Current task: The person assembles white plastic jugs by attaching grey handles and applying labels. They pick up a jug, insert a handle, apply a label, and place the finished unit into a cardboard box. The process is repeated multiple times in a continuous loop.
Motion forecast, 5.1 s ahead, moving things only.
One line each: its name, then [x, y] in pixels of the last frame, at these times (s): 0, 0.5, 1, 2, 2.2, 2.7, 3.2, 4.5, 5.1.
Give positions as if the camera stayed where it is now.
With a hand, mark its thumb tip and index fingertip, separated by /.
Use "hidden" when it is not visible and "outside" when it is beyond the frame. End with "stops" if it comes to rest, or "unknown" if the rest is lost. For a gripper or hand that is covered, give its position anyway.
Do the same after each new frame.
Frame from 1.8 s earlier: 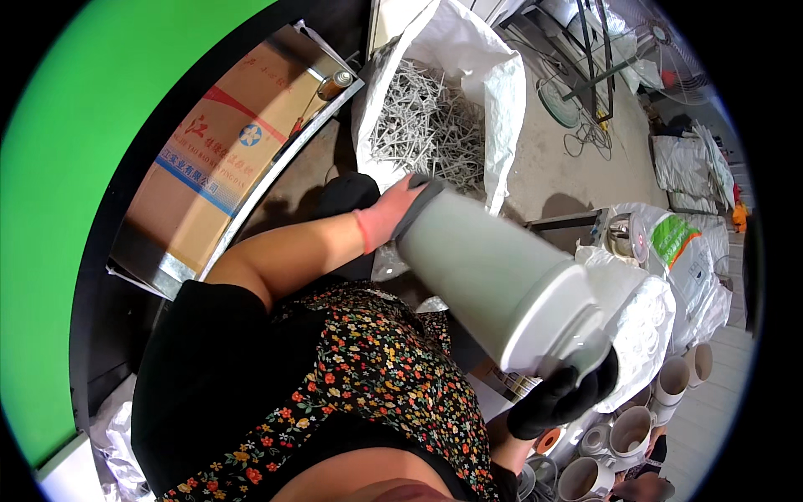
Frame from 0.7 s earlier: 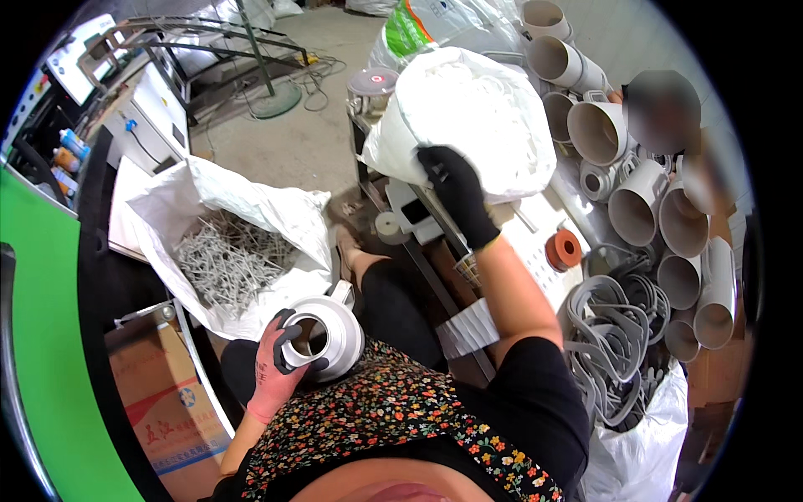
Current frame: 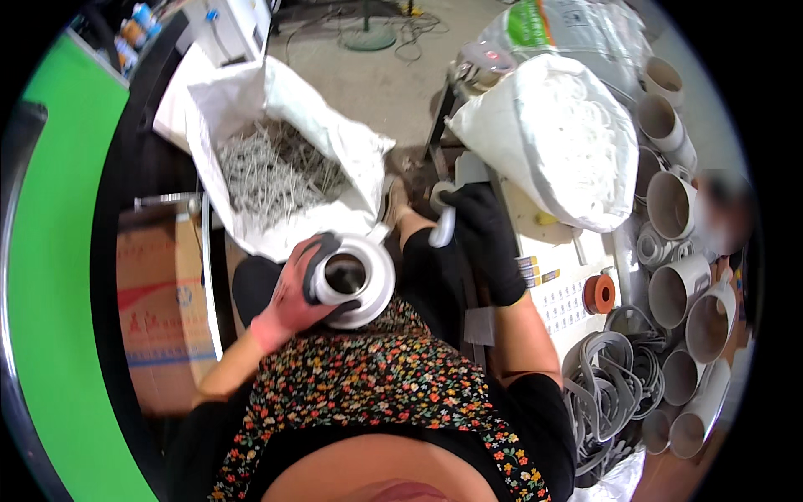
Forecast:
white plastic jug: [354, 281] [334, 293] [353, 295] [384, 279] [369, 282] [325, 238] [351, 231] [374, 238] [396, 291]
white plastic ring: [443, 228] [345, 282] [344, 295] hidden hidden hidden hidden hidden hidden
small white sticker: hidden hidden hidden hidden hidden [542, 328] [464, 217] hidden hidden
left hand: [348, 300]/[335, 244] [339, 314]/[312, 246] [353, 320]/[339, 252] [385, 322]/[415, 277] [321, 215]/[316, 203] [266, 161]/[280, 161] [297, 126]/[303, 118] [351, 149]/[358, 143] [382, 279]/[415, 228]
right hand: [462, 216]/[454, 194] [352, 309]/[348, 295] [361, 329]/[343, 307] [411, 344]/[402, 336] [450, 336]/[449, 318] [538, 332]/[546, 329] [479, 226]/[493, 182] [442, 212]/[427, 199] [551, 273]/[564, 262]

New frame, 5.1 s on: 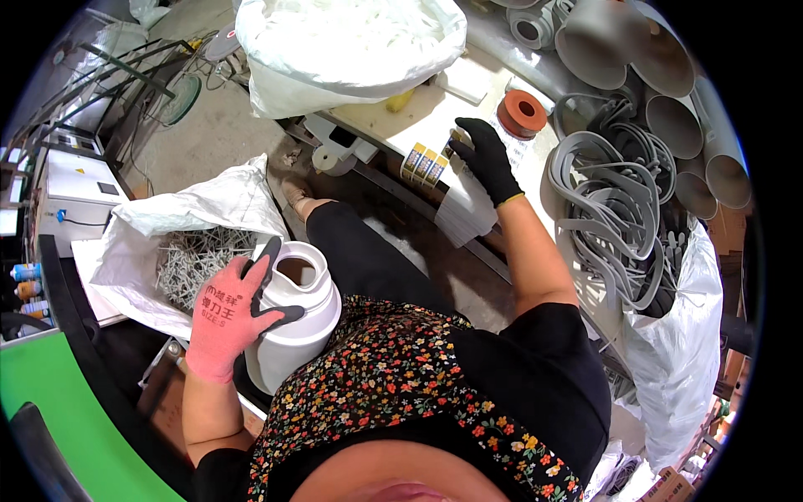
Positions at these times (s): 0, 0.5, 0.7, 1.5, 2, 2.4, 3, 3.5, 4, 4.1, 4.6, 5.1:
white plastic jug: [296, 316] [259, 341] [204, 338] [242, 298] [233, 334] [222, 347] [213, 351] [201, 313] [235, 301] [231, 307] [233, 323] [228, 363]
gold and blue brand label: [454, 138] [456, 132] [457, 126] [345, 206] [208, 326] [205, 338] [199, 350] hidden hidden hidden hidden hidden
grey U-shaped handle: hidden hidden hidden hidden hidden hidden hidden hidden [590, 145] [590, 145] [575, 124] [113, 218]
left hand: [277, 319]/[264, 257] [242, 367]/[209, 329] [117, 371]/[99, 332] [157, 248]/[153, 229] [159, 271]/[141, 254] [185, 318]/[137, 278] [211, 342]/[144, 282] [93, 349]/[69, 304] [163, 351]/[123, 314] [174, 347]/[134, 312] [194, 367]/[157, 336] [188, 398]/[178, 391]
right hand: [451, 143]/[454, 122] [450, 141]/[453, 121] [451, 132]/[456, 117] [368, 212]/[363, 203] [227, 297]/[223, 289] [222, 314]/[219, 305] [223, 313]/[195, 272] [245, 247]/[243, 225] [456, 197]/[454, 173] [532, 182]/[537, 169] [561, 167]/[561, 164] [195, 172]/[191, 184]

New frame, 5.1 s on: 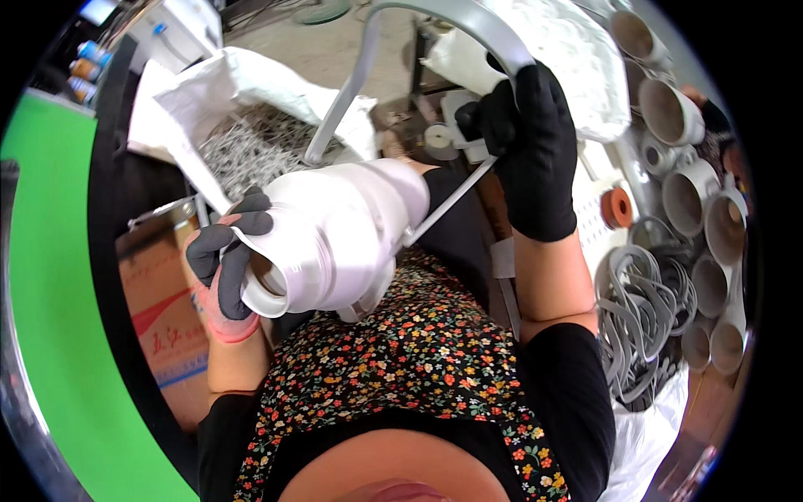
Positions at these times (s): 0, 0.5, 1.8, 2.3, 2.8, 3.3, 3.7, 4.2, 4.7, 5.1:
white plastic jug: [333, 236] [323, 253] [312, 262] [355, 267] [331, 267] [325, 239] [653, 82] [708, 117] hidden hidden
grey U-shaped handle: [445, 15] [335, 84] [254, 66] [303, 126] [253, 100] [376, 153] [607, 42] hidden hidden hidden
left hand: [243, 248]/[241, 232] [239, 282]/[228, 273] [238, 229]/[225, 185] [310, 198]/[325, 177] [292, 176]/[302, 159] [270, 207]/[281, 186] [286, 213]/[306, 210] [231, 262]/[236, 249] [257, 365]/[255, 365] [257, 368]/[259, 366]
right hand: [529, 72]/[493, 69] [400, 101]/[379, 108] [361, 130]/[346, 131] [420, 156]/[393, 144] [431, 139]/[377, 152] [460, 183]/[427, 175] [682, 152]/[670, 124] [597, 64]/[585, 53] [375, 222]/[367, 227] [376, 224]/[368, 227]

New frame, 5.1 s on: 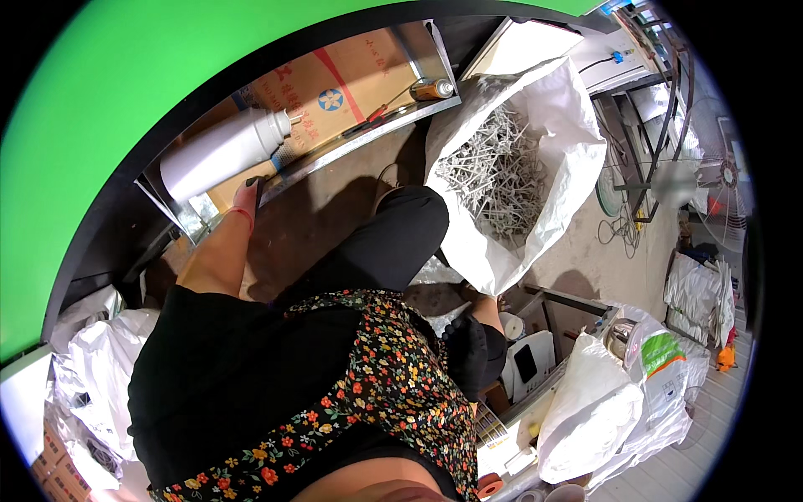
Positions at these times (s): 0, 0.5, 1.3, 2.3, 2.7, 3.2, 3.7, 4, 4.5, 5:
white plastic jug: [226, 151] [232, 149] [324, 114] [506, 350] [501, 348] [505, 311] [560, 245] [589, 278] [471, 328] [470, 314]
left hand: [259, 178]/[259, 177] [197, 149]/[173, 154] [318, 141]/[315, 134] [485, 339]/[492, 336] [472, 321]/[482, 317] [458, 252]/[468, 246] [489, 173]/[488, 154] [505, 210]/[526, 167] [466, 352]/[517, 323] [472, 340]/[517, 300]
right hand: [475, 329]/[469, 319] [477, 341]/[475, 332] [472, 330]/[471, 319] [531, 412]/[532, 390] [531, 417]/[531, 397] [529, 408]/[526, 385] [603, 334]/[610, 324] [580, 318]/[587, 318] [522, 379]/[534, 368] [594, 418]/[592, 421]

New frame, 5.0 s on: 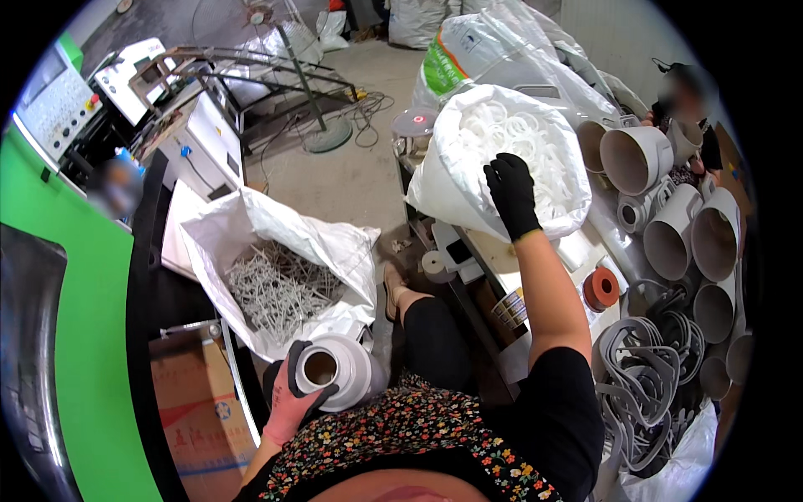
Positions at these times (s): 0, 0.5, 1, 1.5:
white plastic jug: [336, 371] [362, 376] [351, 383] [347, 385]
white plastic ring: hidden [357, 372] [383, 390] hidden
left hand: [333, 388]/[301, 346] [372, 391]/[352, 333] [379, 414]/[384, 356] [385, 415]/[389, 359]
right hand: [487, 171]/[493, 172] [378, 388]/[364, 378] [399, 410]/[391, 404] [395, 406]/[381, 401]

